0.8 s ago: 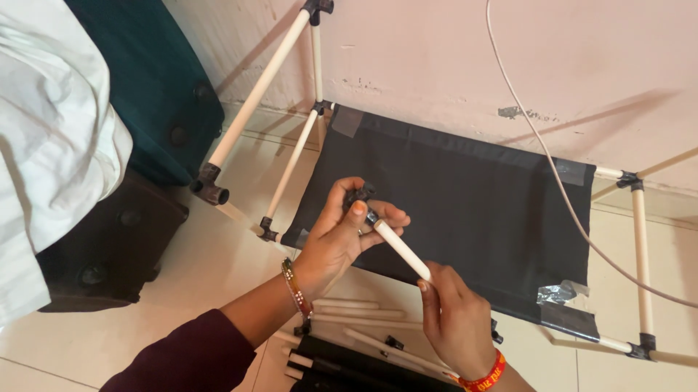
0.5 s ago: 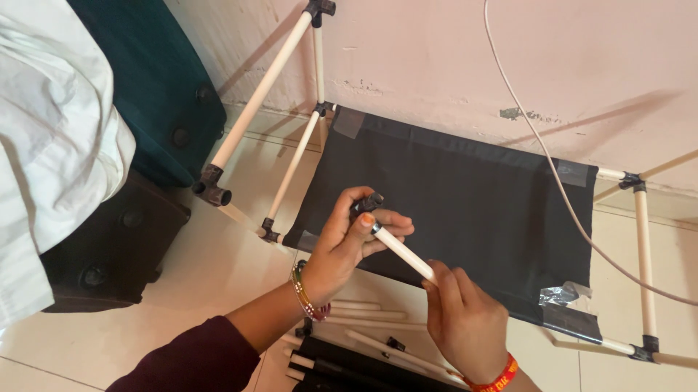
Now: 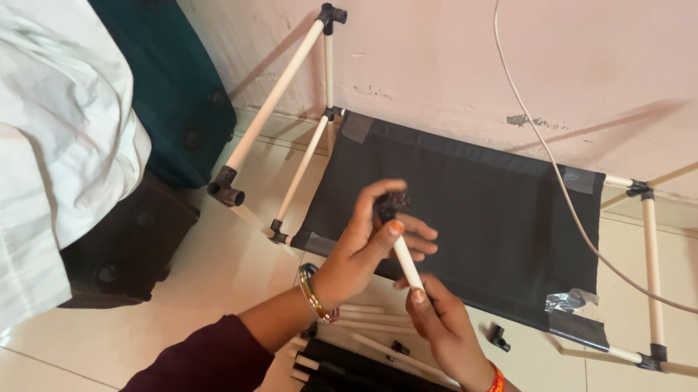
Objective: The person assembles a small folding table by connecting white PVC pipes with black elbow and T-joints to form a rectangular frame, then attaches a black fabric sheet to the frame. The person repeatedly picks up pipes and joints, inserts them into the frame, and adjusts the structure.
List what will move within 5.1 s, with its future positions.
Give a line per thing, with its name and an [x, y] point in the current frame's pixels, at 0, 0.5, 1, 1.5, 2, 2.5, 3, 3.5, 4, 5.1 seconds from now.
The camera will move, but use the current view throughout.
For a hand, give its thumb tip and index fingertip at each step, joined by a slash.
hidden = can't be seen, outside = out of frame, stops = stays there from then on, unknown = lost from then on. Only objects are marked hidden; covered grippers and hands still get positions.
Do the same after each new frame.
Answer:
white PVC pipe with black joint on its end: [405, 257] [305, 225] [103, 143] [139, 133] [141, 130] [130, 129] [123, 124] [136, 123] [132, 120] [112, 131]
left hand: [398, 221]/[400, 188] [279, 215]/[266, 177] [36, 154]/outside [71, 106]/outside [92, 89]/[79, 62] [107, 98]/[90, 69] [166, 139]/[178, 141] [188, 153]/[201, 148] [196, 164]/[207, 153] [317, 368]/[323, 358]
right hand: [414, 291]/[398, 287] [398, 291]/[407, 254] [399, 279]/[406, 256] [399, 278]/[404, 259] [400, 279]/[404, 259] [402, 283]/[405, 260] [401, 354]/[393, 333] [400, 384]/[396, 367] [399, 381]/[397, 365] [396, 390]/[394, 364]

